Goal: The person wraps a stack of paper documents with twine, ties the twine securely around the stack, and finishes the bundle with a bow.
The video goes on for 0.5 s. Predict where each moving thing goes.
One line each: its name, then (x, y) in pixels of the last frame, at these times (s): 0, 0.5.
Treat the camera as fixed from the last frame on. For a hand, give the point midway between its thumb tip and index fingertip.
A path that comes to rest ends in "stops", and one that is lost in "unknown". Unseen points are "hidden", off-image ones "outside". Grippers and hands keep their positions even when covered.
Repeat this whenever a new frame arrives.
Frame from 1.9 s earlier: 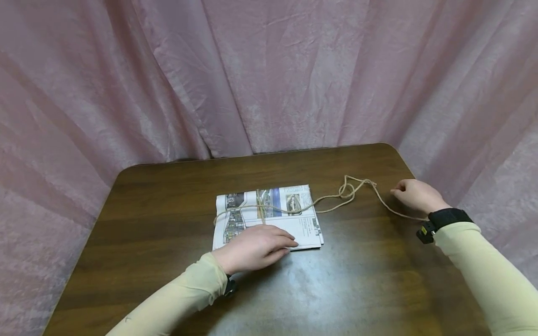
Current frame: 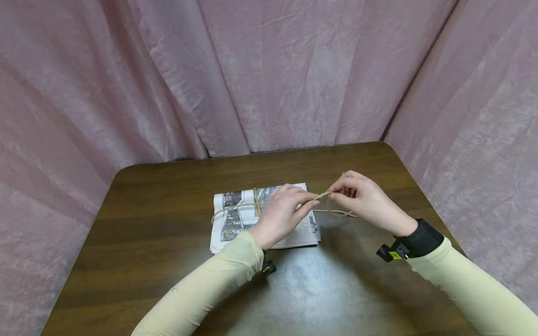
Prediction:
length of tan twine: (319, 197) (305, 202)
left hand: (315, 200) (276, 176)

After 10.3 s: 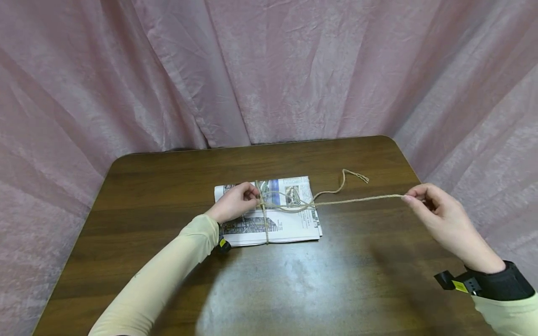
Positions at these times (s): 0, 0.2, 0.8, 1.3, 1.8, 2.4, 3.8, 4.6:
length of tan twine: (294, 207) (294, 203) (286, 211) (280, 211) (281, 210) (283, 207) (288, 203) (273, 207)
left hand: (256, 198) (257, 198) (267, 197) (259, 203) (260, 204) (261, 204) (281, 200) (257, 218)
right hand: (401, 200) (415, 199) (350, 224) (296, 218) (302, 217) (317, 216) (305, 181) (310, 191)

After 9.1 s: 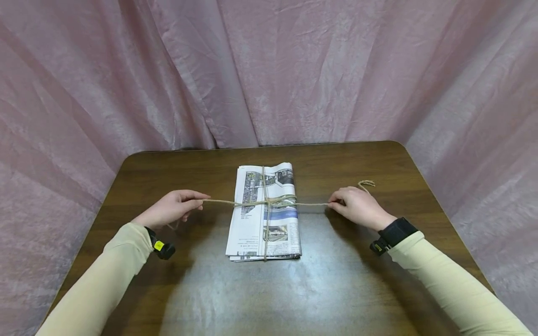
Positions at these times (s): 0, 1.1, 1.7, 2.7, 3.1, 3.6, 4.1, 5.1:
left hand: (205, 199) (233, 200) (232, 207) (220, 207) (218, 205) (218, 202) (210, 204) (227, 187)
right hand: (325, 205) (300, 200) (296, 203) (302, 205) (305, 203) (308, 204) (322, 205) (314, 205)

